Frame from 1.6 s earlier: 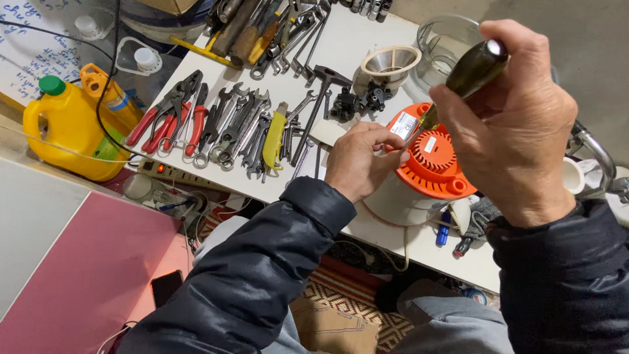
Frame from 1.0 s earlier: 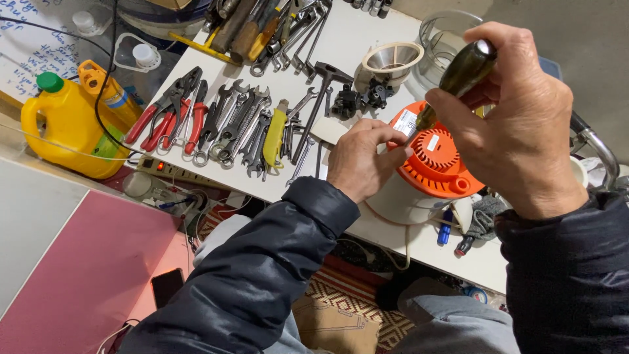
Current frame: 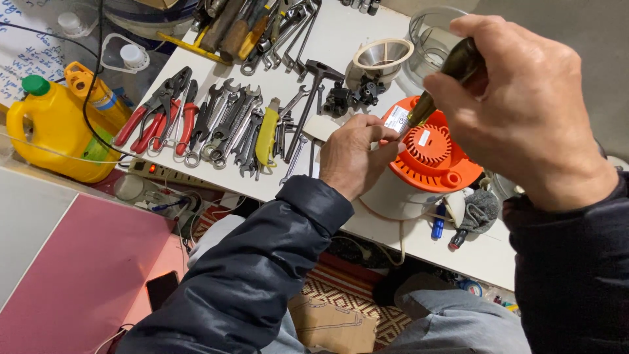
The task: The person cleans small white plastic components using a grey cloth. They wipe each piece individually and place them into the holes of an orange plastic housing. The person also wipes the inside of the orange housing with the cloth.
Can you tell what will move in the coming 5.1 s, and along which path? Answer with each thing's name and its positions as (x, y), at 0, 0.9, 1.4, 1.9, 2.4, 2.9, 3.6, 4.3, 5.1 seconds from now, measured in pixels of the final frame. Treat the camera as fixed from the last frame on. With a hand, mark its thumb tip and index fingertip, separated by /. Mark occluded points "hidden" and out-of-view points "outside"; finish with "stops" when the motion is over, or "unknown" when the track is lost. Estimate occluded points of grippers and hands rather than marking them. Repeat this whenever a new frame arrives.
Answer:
right hand: (435, 74)/(455, 28) (440, 82)/(448, 37) (431, 86)/(456, 59) (433, 81)/(458, 58) (430, 96)/(446, 64) (433, 84)/(459, 55) (438, 100)/(445, 77) (433, 107)/(445, 90) (406, 80)/(477, 67)

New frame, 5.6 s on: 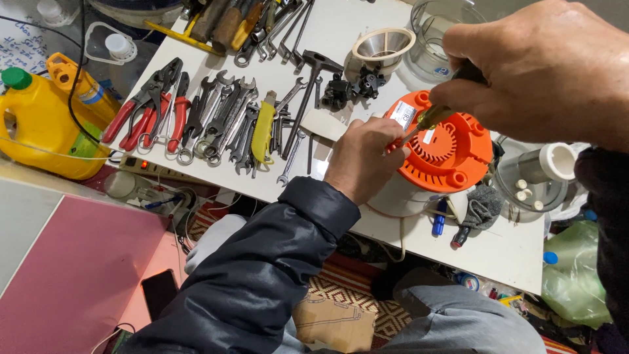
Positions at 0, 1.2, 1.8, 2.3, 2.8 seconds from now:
green-handled screwdriver: (430, 116) (430, 112) (432, 112) (496, 149) (547, 178)
left hand: (399, 147)/(401, 154) (403, 149)/(392, 155) (400, 148)/(403, 148) (406, 148)/(402, 136) (437, 163)/(443, 125)

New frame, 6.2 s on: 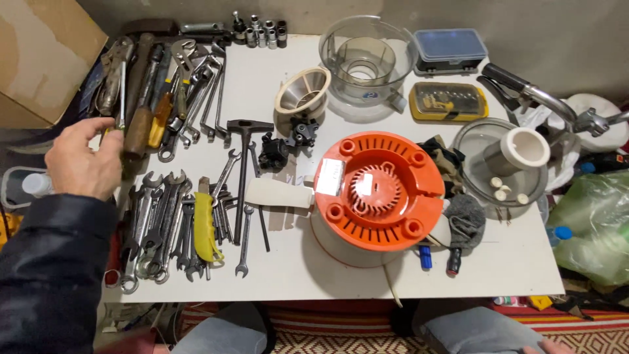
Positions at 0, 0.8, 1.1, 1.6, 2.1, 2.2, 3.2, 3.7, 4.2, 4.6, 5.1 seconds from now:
green-handled screwdriver: (121, 120) (128, 139) stops
small white plastic plug: hidden hidden hidden hidden hidden hidden (528, 249) (493, 279) (474, 288) (476, 295) (466, 291)
left hand: (116, 133)/(112, 122) (391, 325)/(391, 332) (339, 256)/(339, 239) (339, 227)/(319, 206) (350, 218)/(316, 195) (350, 219)/(316, 197) (409, 268)/(408, 256) (475, 313)/(478, 286) (480, 307)/(484, 291) (487, 307)/(484, 294) (481, 310)/(470, 299)
right hand: outside/(559, 336) outside/(516, 346) outside (538, 269)/(535, 263) (523, 202)/(530, 193) (523, 201)/(529, 193) (536, 256)/(532, 234) (496, 283)/(494, 275) (478, 291)/(476, 283) (489, 298)/(471, 287) (475, 291)/(463, 289)

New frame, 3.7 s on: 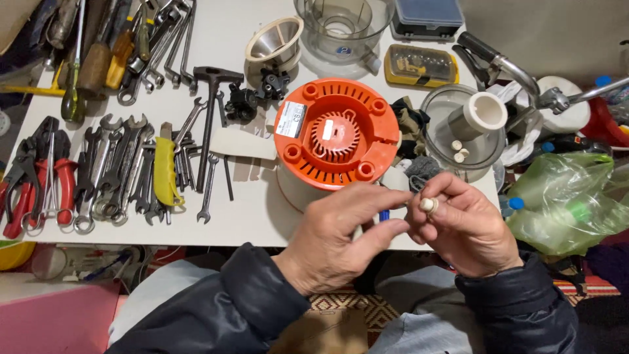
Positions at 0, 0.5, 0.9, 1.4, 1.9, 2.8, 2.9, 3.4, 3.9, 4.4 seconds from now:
small white plastic plug: (428, 205) (412, 215) (411, 218) (405, 218) (410, 225) (400, 224) (400, 224) hidden hidden hidden
grey cloth: (424, 172) (424, 172) (424, 172) (424, 172) (426, 176) (442, 178) (457, 175) (399, 204) (409, 203) (411, 205)
left hand: (401, 222)/(407, 198) (409, 221)/(415, 208) (416, 222)/(416, 214) (414, 231)/(406, 223) (413, 237)/(411, 230) (405, 235)/(400, 225) (405, 233)/(401, 223) (407, 220)/(407, 205) (412, 219)/(416, 209) (405, 219)/(412, 210)
right hand: (430, 208)/(429, 201) (414, 217)/(415, 212) (422, 221)/(410, 215) (414, 220)/(404, 220) (427, 191)/(439, 175) (478, 173)/(478, 177) (493, 169)/(494, 173) (419, 216)/(418, 208) (419, 210)/(427, 210) (416, 214)/(427, 210)

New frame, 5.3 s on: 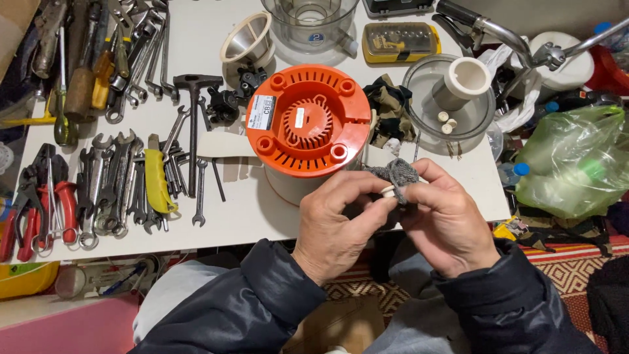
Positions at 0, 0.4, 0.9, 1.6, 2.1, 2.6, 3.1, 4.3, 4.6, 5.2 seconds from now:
small white plastic plug: (388, 192) (390, 194) (392, 196) (379, 182) (381, 186) (383, 189) (394, 204) (377, 198) (372, 196) (377, 198)
grey cloth: (398, 178) (392, 186) (398, 185) (390, 184) (394, 188) (400, 181) (405, 174) (392, 192) (387, 197) (387, 199)
left hand: (390, 200)/(387, 189) (377, 195)/(382, 184) (392, 202)/(391, 191) (381, 192)/(380, 177) (386, 197)/(391, 183) (385, 195)/(388, 197) (392, 209)/(397, 214) (394, 220)/(394, 221) (374, 205)/(374, 192) (368, 202)/(375, 191)
right hand: (399, 194)/(404, 179) (392, 197)/(398, 179) (402, 198)/(404, 183) (405, 188)/(399, 172) (402, 194)/(408, 180) (405, 195)/(405, 174) (420, 179)/(423, 157) (407, 192)/(396, 180) (394, 194)/(384, 179) (391, 207)/(393, 188)

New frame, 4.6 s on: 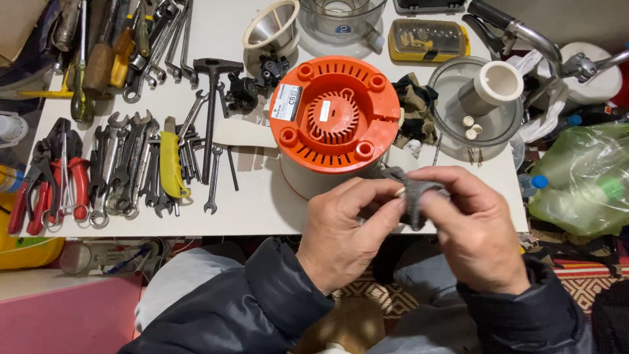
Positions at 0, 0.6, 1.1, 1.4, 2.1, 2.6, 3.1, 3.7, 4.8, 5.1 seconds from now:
small white plastic plug: (401, 195) (406, 197) (409, 199) (407, 201) (402, 202) (400, 210) (406, 214) (398, 208) stops
grey cloth: (415, 197) (413, 199) (417, 205) (417, 206) (417, 207) (414, 207) (419, 209) (424, 202) (414, 213) (420, 200)
left hand: (402, 204)/(403, 191) (396, 200)/(404, 190) (404, 205)/(409, 197) (406, 214)/(408, 196) (405, 214)/(405, 205) (406, 218)/(403, 217) (408, 216)/(407, 223) (401, 215)/(399, 213) (414, 234)/(402, 238) (400, 213)/(398, 208)
right hand: (421, 195)/(410, 178) (415, 208)/(419, 189) (422, 208)/(423, 194) (425, 208)/(423, 192) (422, 199)/(418, 187) (423, 215)/(417, 201) (432, 221)/(419, 206) (442, 213)/(437, 185) (424, 214)/(407, 198) (430, 195)/(425, 177)

